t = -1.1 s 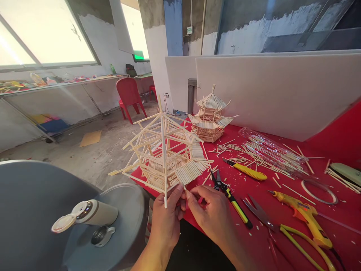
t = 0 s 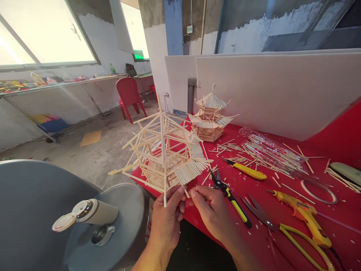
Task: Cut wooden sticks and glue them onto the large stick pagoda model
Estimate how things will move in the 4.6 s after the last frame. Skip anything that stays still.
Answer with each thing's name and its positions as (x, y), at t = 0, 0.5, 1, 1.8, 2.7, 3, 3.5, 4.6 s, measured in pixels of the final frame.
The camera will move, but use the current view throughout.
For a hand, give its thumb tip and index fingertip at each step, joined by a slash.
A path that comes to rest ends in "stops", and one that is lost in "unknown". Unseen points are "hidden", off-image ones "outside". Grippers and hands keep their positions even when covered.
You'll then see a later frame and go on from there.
short wooden stick: (186, 192) (191, 198) (193, 202) (179, 182) stops
left hand: (186, 188)/(184, 191) (194, 201)/(192, 200) (187, 202)/(184, 200) (181, 185)/(178, 197) (181, 184)/(179, 195) stops
right hand: (193, 191)/(192, 207) (193, 192)/(190, 192) (201, 205)/(198, 208) (181, 190)/(179, 201) stops

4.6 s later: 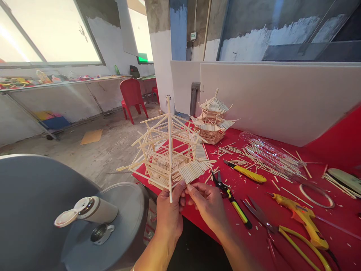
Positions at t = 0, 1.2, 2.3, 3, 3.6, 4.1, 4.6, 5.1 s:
short wooden stick: (184, 178) (185, 187) (236, 201) (235, 191) (237, 195) (244, 201) (251, 210) (253, 212)
scissors with red and yellow handles: (275, 229) (275, 229) (280, 228) (262, 221) (248, 220) (250, 224) (257, 231) (258, 232)
left hand: (187, 181)/(184, 191) (186, 190)/(184, 198) (237, 205)/(232, 206) (234, 196)/(227, 195) (236, 199)/(233, 202) (240, 208)/(240, 222) (253, 216)/(242, 228) (253, 219)/(246, 234)
right hand: (187, 185)/(186, 198) (191, 194)/(190, 208) (282, 236)/(276, 217) (260, 240)/(259, 208) (240, 232)/(236, 201) (252, 240)/(242, 210) (257, 244)/(245, 215) (258, 247)/(245, 216)

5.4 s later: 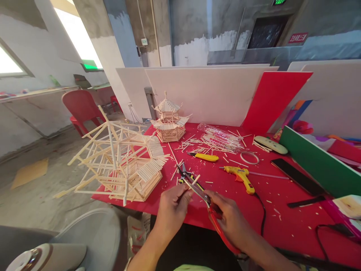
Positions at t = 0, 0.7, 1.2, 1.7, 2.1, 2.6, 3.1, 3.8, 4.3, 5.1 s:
short wooden stick: (193, 183) (193, 191) (187, 189) (186, 191) (186, 185) (185, 190) (182, 191) (181, 194) (182, 194) (175, 193)
scissors with red and yellow handles: (208, 202) (207, 206) (211, 208) (210, 209) (226, 189) (208, 197) (216, 197) (209, 206) (208, 210) (225, 200)
left hand: (192, 191)/(192, 203) (191, 196)/(191, 209) (187, 192)/(187, 205) (186, 192)/(190, 197) (190, 186)/(191, 186) (189, 188)/(191, 193) (185, 188)/(188, 192) (188, 196)/(186, 207) (187, 196)/(184, 209) (174, 188)/(177, 190)
right hand: (212, 214)/(201, 194) (213, 227)/(201, 197) (207, 222)/(203, 217) (214, 218)/(203, 218) (229, 196)/(226, 185) (206, 211)/(205, 193) (212, 207)/(211, 190) (206, 219)/(203, 200) (207, 221)/(200, 203) (233, 211)/(228, 197)

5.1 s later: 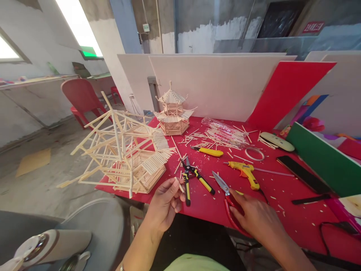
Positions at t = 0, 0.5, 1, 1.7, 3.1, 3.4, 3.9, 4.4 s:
short wooden stick: (180, 186) (158, 181) (141, 175) hidden hidden hidden hidden hidden
yellow hot glue gun: (246, 170) (245, 170) (228, 170) (162, 151) (146, 153) (143, 154) (142, 156) (142, 157)
left hand: (179, 182)/(181, 183) (160, 182)/(160, 182) (145, 175)/(146, 184) (145, 172)/(145, 178) (145, 179)/(149, 185) (145, 181)/(148, 185) stops
right hand: (235, 205)/(231, 191) (247, 176)/(249, 177) (231, 184)/(229, 178) (166, 168)/(178, 154) (165, 161)/(165, 152) (165, 160)/(163, 153) stops

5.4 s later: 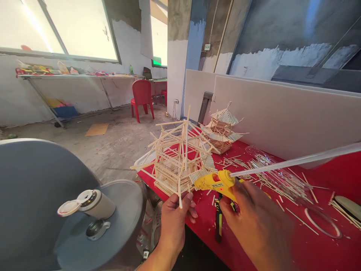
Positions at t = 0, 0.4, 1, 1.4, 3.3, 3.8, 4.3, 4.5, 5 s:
yellow hot glue gun: (220, 182) (234, 187) (242, 191) (244, 192) (304, 245) (307, 248) stops
left hand: (193, 194)/(191, 198) (194, 191)/(192, 199) (196, 184)/(192, 195) (196, 183)/(192, 193) (209, 216)/(203, 222) unknown
right hand: (230, 191)/(230, 184) (237, 196)/(242, 187) (247, 202)/(254, 194) (246, 203)/(253, 195) (299, 249)/(307, 249) (187, 204)/(189, 188) (185, 195)/(181, 191) (192, 194)/(188, 185) (207, 213)/(203, 199)

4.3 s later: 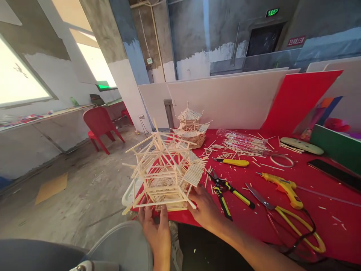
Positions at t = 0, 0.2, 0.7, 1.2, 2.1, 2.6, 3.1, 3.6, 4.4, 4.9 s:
right hand: (188, 203)/(182, 201) (194, 197)/(186, 191) (213, 206)/(204, 196) (221, 212)/(213, 208) (219, 210)/(216, 212) (224, 197)/(221, 198) (226, 191)/(221, 204) (230, 201)/(232, 213) (231, 197)/(231, 211) (232, 197)/(237, 209)

